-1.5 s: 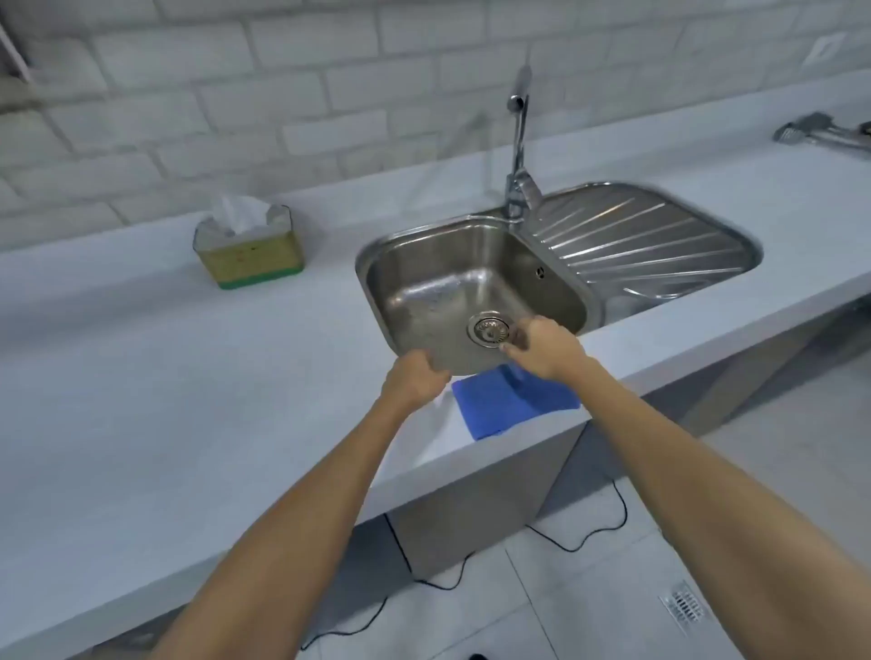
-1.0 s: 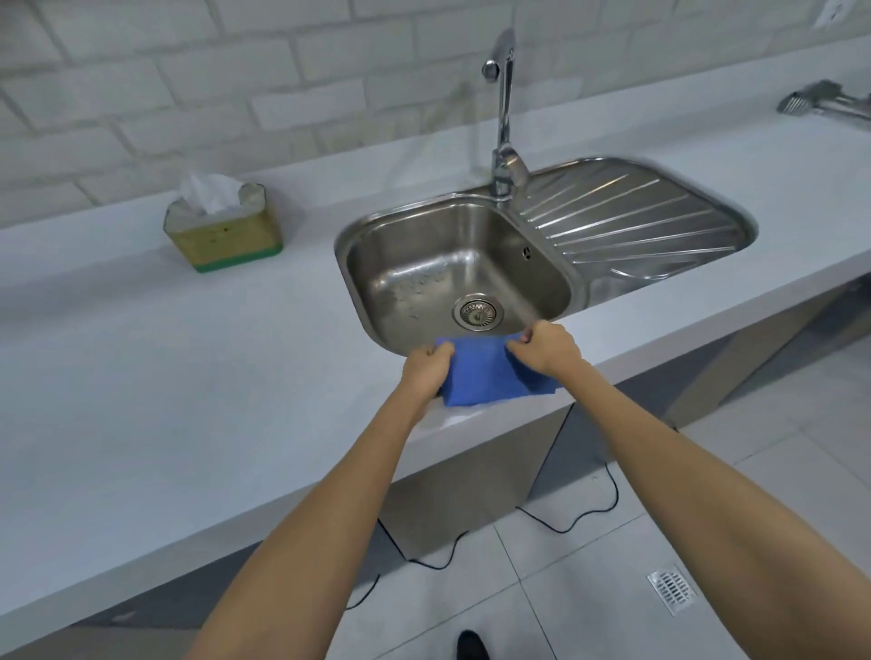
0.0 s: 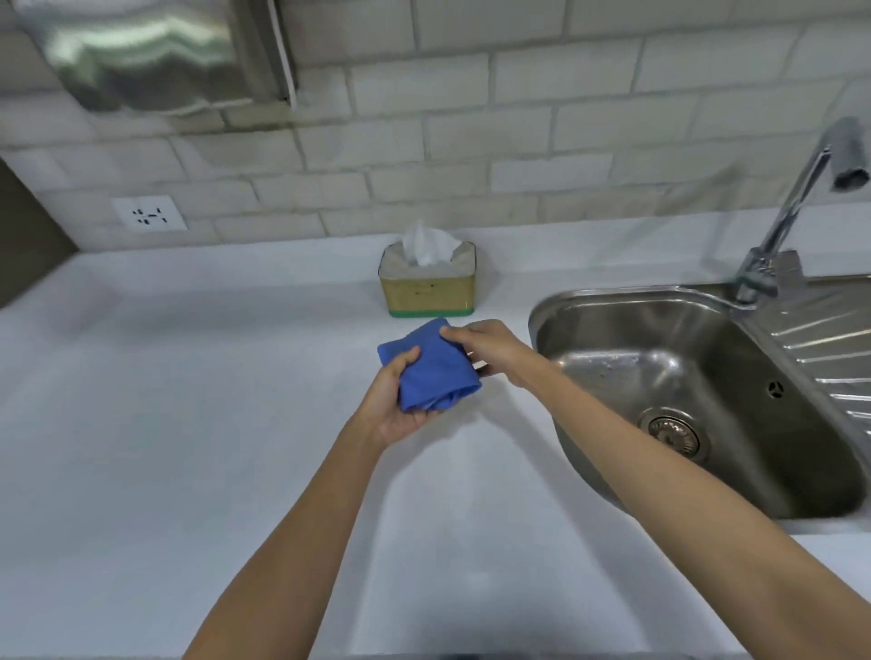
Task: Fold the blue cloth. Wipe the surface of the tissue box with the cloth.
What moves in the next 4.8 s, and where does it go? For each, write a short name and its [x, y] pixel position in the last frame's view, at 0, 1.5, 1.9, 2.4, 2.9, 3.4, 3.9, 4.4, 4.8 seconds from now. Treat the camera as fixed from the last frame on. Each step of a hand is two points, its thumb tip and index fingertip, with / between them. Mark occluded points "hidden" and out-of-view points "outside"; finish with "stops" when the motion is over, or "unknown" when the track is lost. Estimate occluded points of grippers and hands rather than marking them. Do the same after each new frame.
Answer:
blue cloth: [431, 366] [367, 353] [363, 376] [368, 354] [376, 341] [384, 357] [380, 363] [381, 337] [384, 338]
yellow and green tissue box: [427, 280] [440, 344] [444, 378] [446, 355] [445, 350] stops
left hand: [424, 350]/[443, 358] [370, 329]/[375, 340] [362, 342]/[371, 368] [366, 315]/[371, 348] [370, 313]/[381, 319] [393, 368]/[374, 329] [401, 379]/[403, 349] [398, 357]/[400, 324] [401, 360]/[404, 327]
right hand: [441, 327]/[444, 344] [492, 348]/[498, 337] [492, 379]/[497, 354] [482, 404]/[507, 315] [479, 391]/[487, 315] stops

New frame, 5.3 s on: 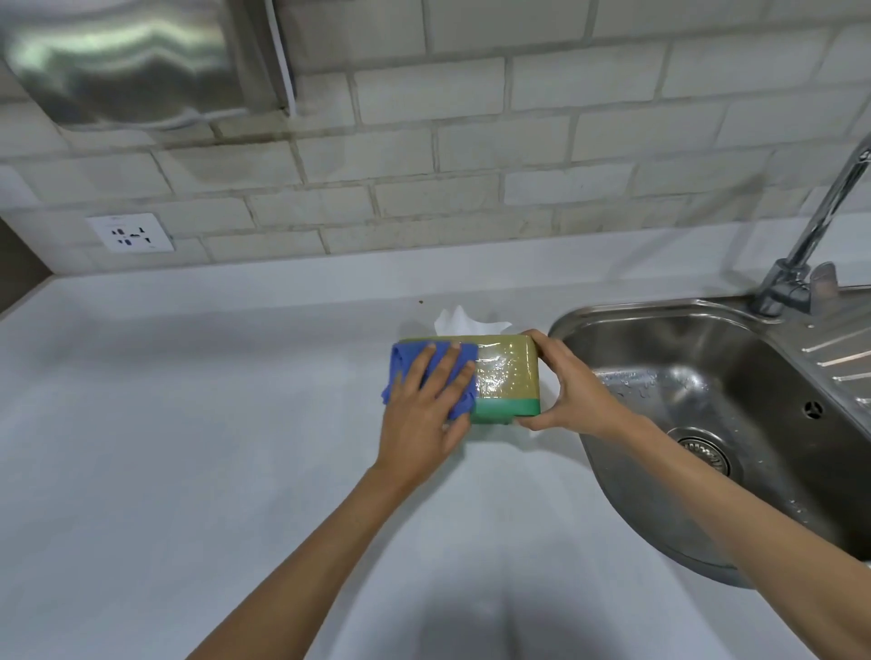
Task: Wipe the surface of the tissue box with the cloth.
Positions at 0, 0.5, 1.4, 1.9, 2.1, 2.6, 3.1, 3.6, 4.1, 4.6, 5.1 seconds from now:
blue cloth: [433, 377] [450, 403] [448, 378] [408, 363] [491, 367] [420, 368] [388, 350] [392, 368] [392, 401] [385, 396] [374, 357]
yellow and green tissue box: [468, 377] [467, 376] [466, 374] [466, 375] [461, 373] [466, 375] [441, 363] [438, 361] [442, 365] stops
left hand: [463, 408]/[464, 370] [470, 445]/[482, 403] [477, 406]/[474, 366] [446, 376]/[427, 345] [533, 402]/[524, 359] [469, 379]/[449, 342] [415, 346]/[385, 324] [437, 333]/[409, 354] [415, 385]/[409, 394] [400, 391]/[399, 382] [387, 361]/[385, 340]
right hand: [515, 423]/[514, 347] [514, 424]/[513, 345] [507, 422]/[512, 337] [506, 423]/[513, 336] [509, 409]/[514, 336] [500, 423]/[511, 338] [458, 408]/[482, 325] [436, 423]/[448, 351] [447, 427]/[431, 397] [453, 403]/[459, 373] [525, 308]/[517, 318]

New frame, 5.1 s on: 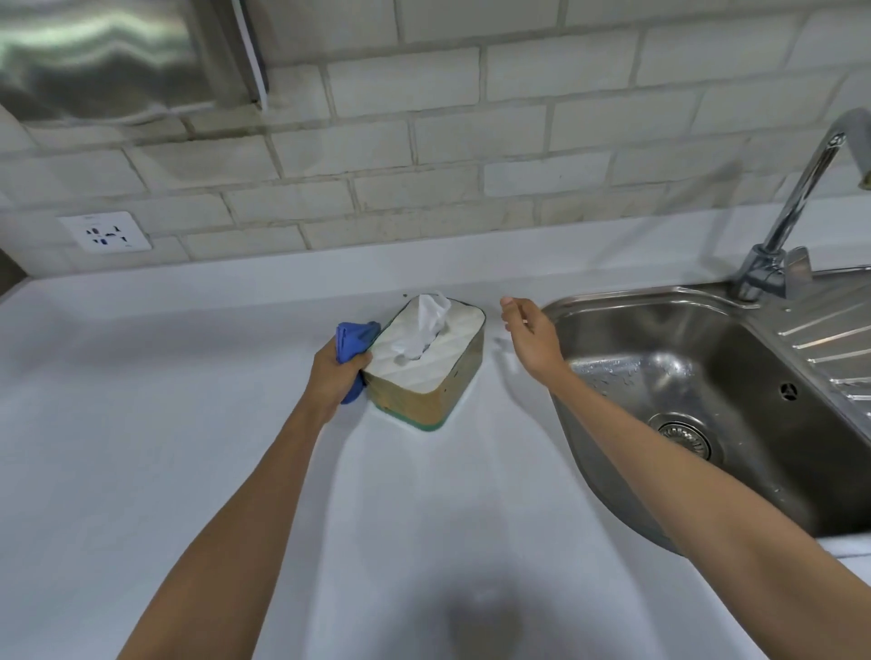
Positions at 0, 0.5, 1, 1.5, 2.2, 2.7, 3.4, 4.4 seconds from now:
blue cloth: [355, 351] [362, 402] [377, 388] [370, 382] [370, 364] [372, 349] [385, 347] [403, 363]
yellow and green tissue box: [425, 361] [422, 362] [452, 377] [455, 383] [454, 356] [456, 357] [464, 372] [461, 369]
left hand: [368, 355]/[366, 334] [368, 383]/[362, 381] [382, 358]/[387, 366] [388, 353]/[380, 374] [384, 327]/[389, 357] [363, 324]/[376, 322] [392, 353]/[381, 327] [429, 373]/[414, 348]
right hand: [504, 299]/[497, 309] [477, 309]/[468, 316] [515, 342]/[509, 343] [506, 324]/[516, 346] [499, 298]/[467, 330] [503, 312]/[473, 334] [505, 324]/[481, 346] [497, 326]/[480, 341]

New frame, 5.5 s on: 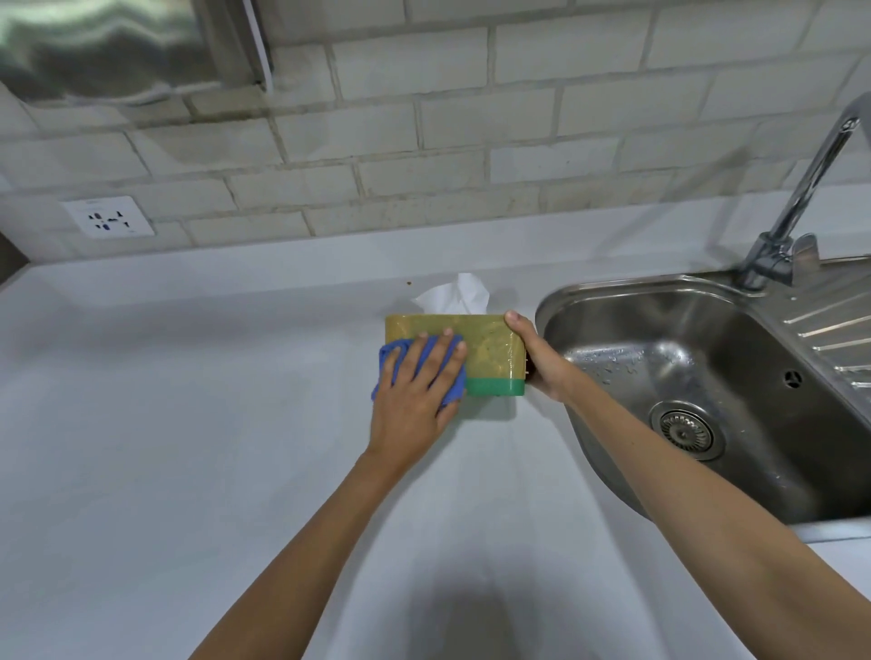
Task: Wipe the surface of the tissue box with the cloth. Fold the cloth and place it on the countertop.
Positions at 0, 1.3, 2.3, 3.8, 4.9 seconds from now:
blue cloth: [423, 367] [467, 368] [471, 349] [417, 393] [490, 454]
left hand: [451, 391]/[448, 348] [505, 385]/[490, 353] [516, 363]/[484, 319] [419, 375]/[409, 381] [447, 398]/[516, 421]
right hand: [499, 314]/[480, 335] [492, 315]/[475, 337] [498, 309]/[464, 333] [470, 379]/[511, 357] [476, 435]/[479, 428]

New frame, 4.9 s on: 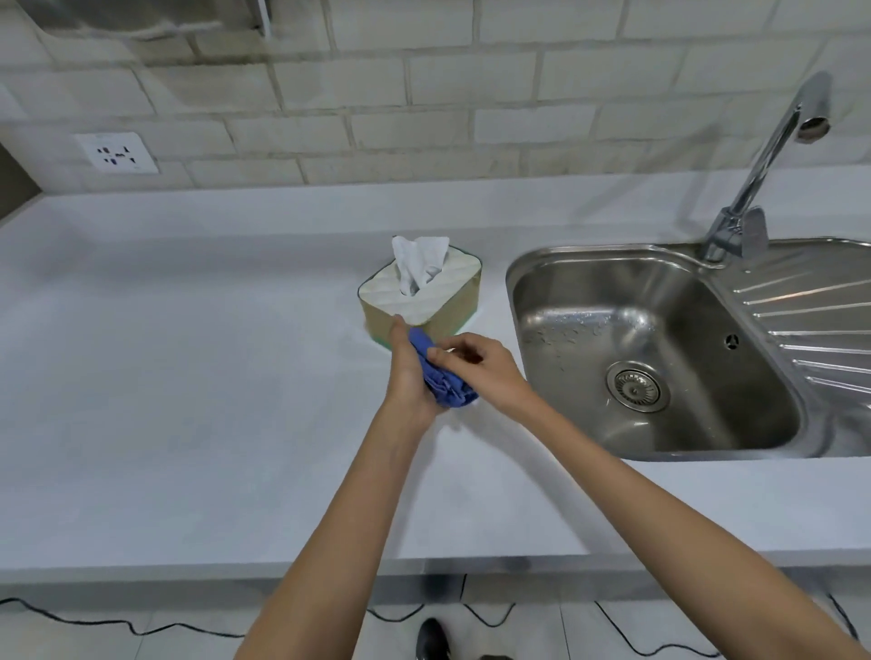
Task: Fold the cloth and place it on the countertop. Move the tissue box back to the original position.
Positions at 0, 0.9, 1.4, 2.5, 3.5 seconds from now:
blue cloth: [441, 370] [593, 384] [638, 491] [641, 505] hidden
yellow and green tissue box: [419, 297] [419, 297] [419, 297] [422, 303] [412, 236]
left hand: [405, 318]/[464, 342] [559, 379]/[559, 373] [593, 462]/[582, 467] [407, 321]/[397, 327] [364, 206]/[363, 224]
right hand: [428, 350]/[434, 350] [653, 359]/[649, 365] [708, 482]/[716, 488] [503, 260]/[498, 264] [450, 212]/[445, 230]

